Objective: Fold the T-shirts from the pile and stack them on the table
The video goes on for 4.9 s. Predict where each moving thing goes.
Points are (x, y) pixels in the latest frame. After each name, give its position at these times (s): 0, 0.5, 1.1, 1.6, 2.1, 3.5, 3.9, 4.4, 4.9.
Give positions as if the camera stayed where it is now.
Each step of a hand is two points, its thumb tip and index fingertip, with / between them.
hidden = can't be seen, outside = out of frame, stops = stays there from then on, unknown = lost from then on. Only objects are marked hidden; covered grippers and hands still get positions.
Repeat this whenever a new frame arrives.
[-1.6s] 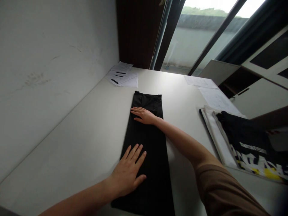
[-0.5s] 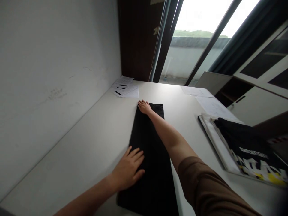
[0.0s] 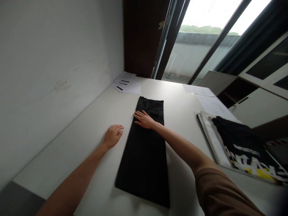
left hand: (122, 131)/(125, 129) (122, 132)/(124, 130) (135, 151)/(139, 143) outside outside (144, 167)/(151, 153) (144, 165)/(150, 154) (124, 197)/(138, 190) (116, 195)/(132, 184)
right hand: (135, 122)/(133, 114) (130, 165)/(124, 148) (151, 200)/(139, 189) (161, 157)/(156, 143) (157, 123)/(156, 116) (162, 141)/(158, 132) (169, 191)/(161, 172) outside/(171, 209) outside/(157, 202)

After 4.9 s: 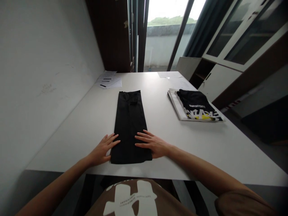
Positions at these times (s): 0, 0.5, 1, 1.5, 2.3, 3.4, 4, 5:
black folded trousers: (130, 125) (131, 120) (136, 142) (136, 134) (134, 127) (132, 120) (132, 120) (124, 122)
left hand: (111, 152)/(121, 141) (115, 150)/(125, 145) (111, 159)/(117, 162) (119, 112)/(126, 116) (122, 111)/(121, 110) (133, 116)/(132, 109) (136, 125)/(138, 117) (122, 123)/(121, 116)
right hand: (147, 155)/(136, 144) (146, 148)/(138, 145) (158, 144)/(153, 152) unknown

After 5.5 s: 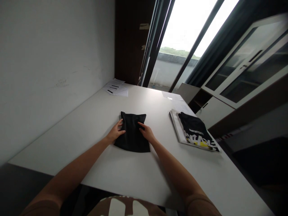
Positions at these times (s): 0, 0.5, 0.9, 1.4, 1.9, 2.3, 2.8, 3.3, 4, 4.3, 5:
black folded trousers: (132, 132) (136, 136) (139, 136) (187, 119) (197, 126) (196, 126) (196, 128) (196, 126) (197, 128) (200, 130) (200, 130)
left hand: (126, 131)/(122, 120) (126, 127)/(127, 122) (127, 128)/(126, 121) (129, 137)/(132, 131) (129, 137)/(132, 133) (130, 137)/(132, 132) (129, 137)/(132, 133) (129, 136)/(132, 134) (129, 136)/(132, 133) (129, 136)/(132, 131) (134, 127)/(135, 118)
right hand: (141, 129)/(138, 122) (136, 125)/(133, 131) (137, 127)/(137, 131) (184, 113)/(182, 114) (199, 118)/(198, 120) (192, 125)/(199, 123) (205, 129)/(204, 127) (194, 126)/(195, 125) (201, 126)/(201, 124) (195, 133)/(197, 128) (143, 134)/(144, 125)

